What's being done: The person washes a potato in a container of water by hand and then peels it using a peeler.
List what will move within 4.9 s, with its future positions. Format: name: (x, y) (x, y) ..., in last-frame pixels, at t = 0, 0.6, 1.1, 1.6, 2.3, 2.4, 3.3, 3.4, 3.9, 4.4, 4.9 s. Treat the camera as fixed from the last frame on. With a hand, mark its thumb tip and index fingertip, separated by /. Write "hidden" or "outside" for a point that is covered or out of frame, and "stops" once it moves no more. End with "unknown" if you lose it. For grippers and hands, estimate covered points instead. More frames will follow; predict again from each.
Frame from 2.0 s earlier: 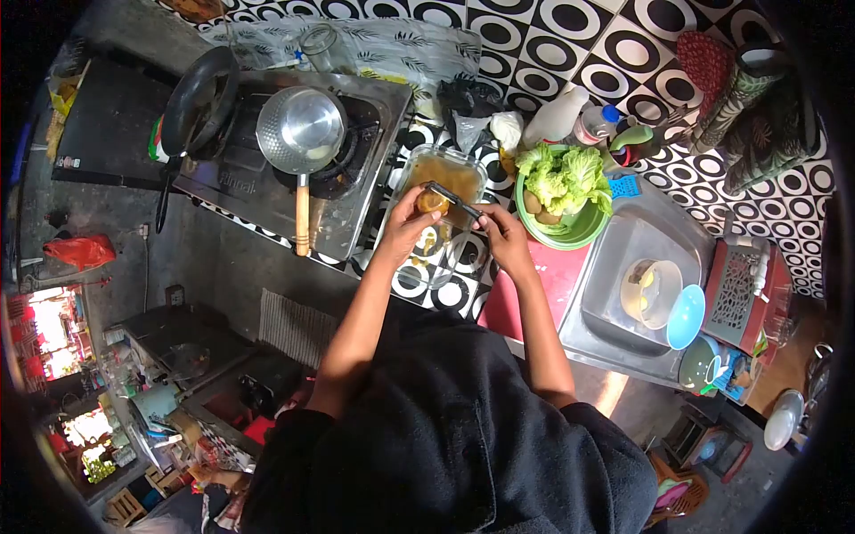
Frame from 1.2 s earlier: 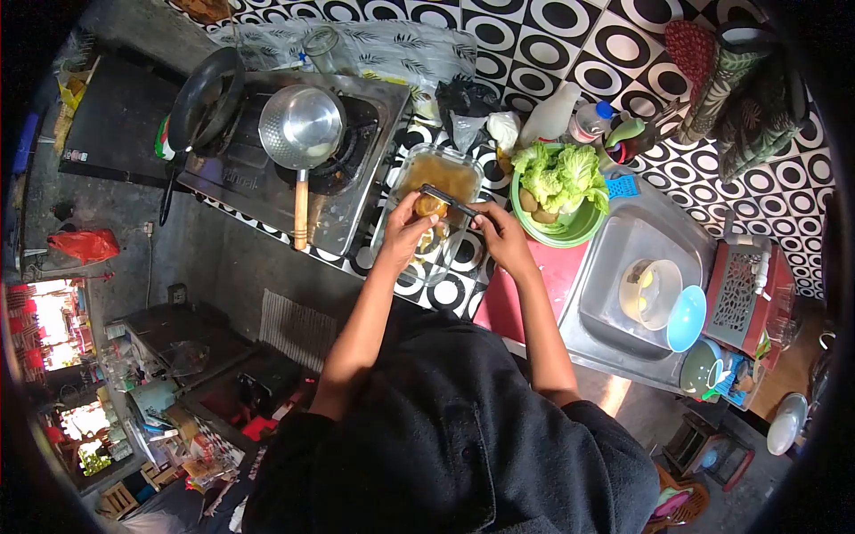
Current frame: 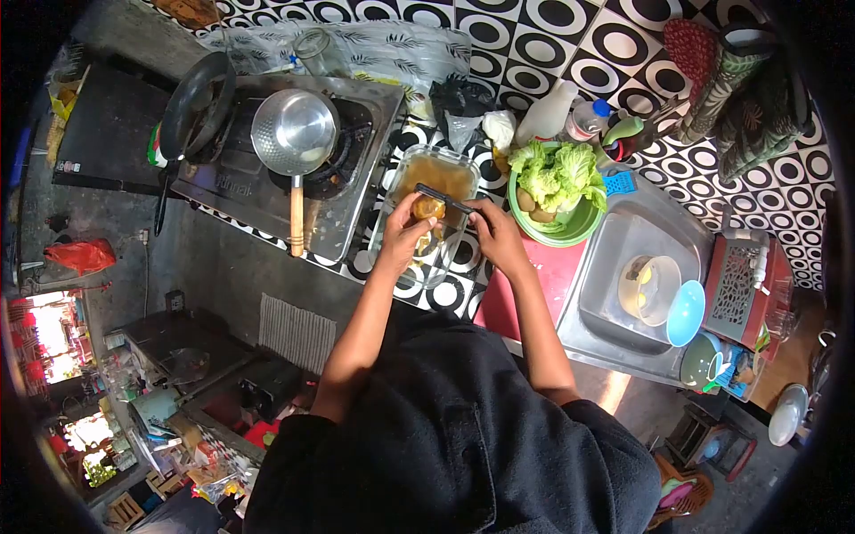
right hand: (474, 215)/(468, 205) (474, 211)/(468, 203) (469, 209)/(461, 203) (472, 208)/(463, 203) (457, 196)/(460, 192) (457, 197)/(459, 192) (460, 197)/(460, 190) (460, 197)/(459, 190) (462, 193)/(461, 191) stops

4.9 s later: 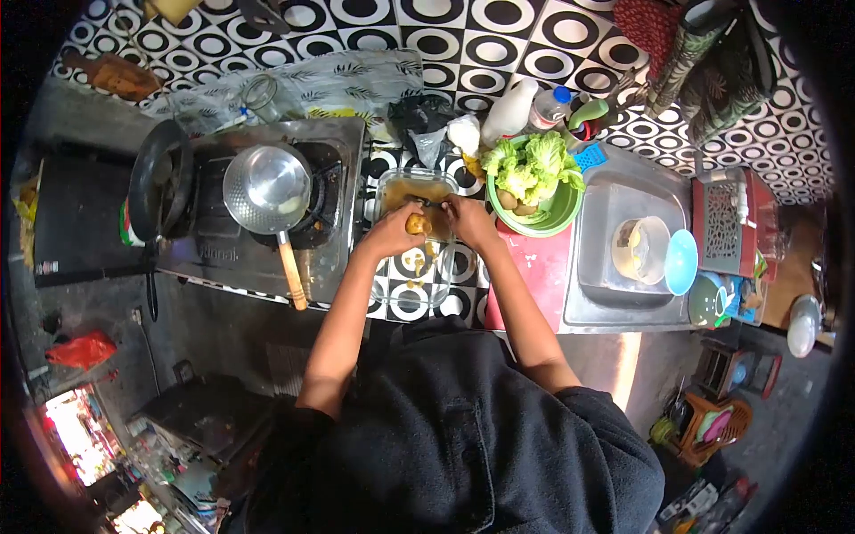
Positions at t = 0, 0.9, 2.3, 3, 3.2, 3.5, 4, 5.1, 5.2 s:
partly peeled potato: (417, 223) (414, 222) (425, 220) (427, 211) (430, 212) stops
black vegetable peeler: (433, 204) (436, 211) (445, 217) (449, 213) (450, 212) (452, 214) stops
left hand: (424, 236)/(419, 212) (419, 234)/(417, 208) (429, 233)/(432, 214) (432, 210)/(437, 207) (432, 210)/(438, 207) (431, 212)/(439, 209) (431, 224)/(443, 212) stops
right hand: (446, 205)/(447, 203) (451, 216)/(450, 217) (459, 225)/(456, 227) (468, 223)/(458, 225) (468, 223)/(459, 225) (472, 223)/(464, 224) stops

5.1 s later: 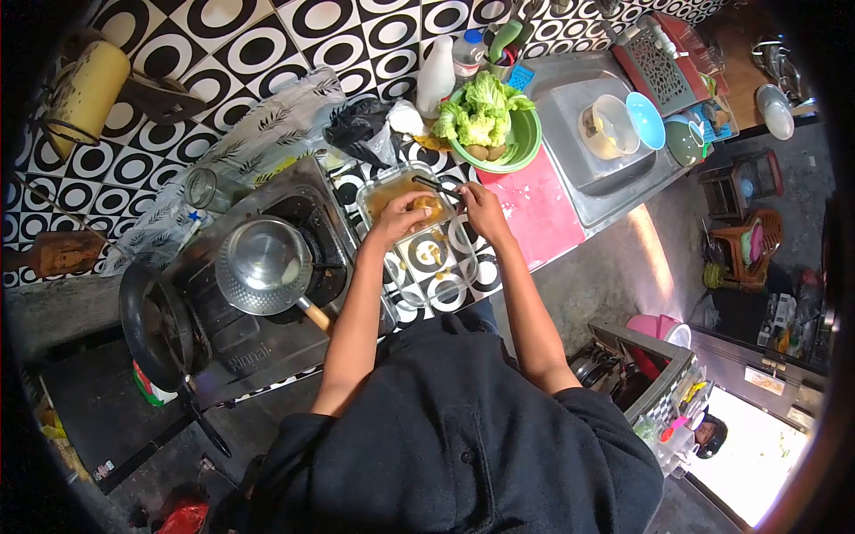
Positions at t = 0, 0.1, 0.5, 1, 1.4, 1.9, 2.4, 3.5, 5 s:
partly peeled potato: (425, 207) (423, 206) (410, 209) (407, 205) (425, 216) (421, 216) (420, 208) (415, 210) (410, 214)
black vegetable peeler: (442, 190) (443, 189) (441, 189) (451, 194) (449, 208) (443, 206) (448, 201) (446, 204) (437, 202)
left hand: (430, 213)/(434, 197) (429, 214)/(431, 200) (420, 208)/(412, 208) (417, 219)/(409, 192) (428, 227)/(420, 197) (413, 220)/(422, 199) (414, 214)/(420, 193) (418, 216)/(408, 197) (420, 220)/(400, 208)
right hand: (462, 188)/(456, 193) (463, 188)/(456, 193) (464, 189)/(458, 194) (469, 208)/(460, 205) (475, 225)/(469, 216) (470, 220)/(467, 212) (475, 218)/(471, 211) (474, 220)/(467, 214) (464, 217)/(459, 211)

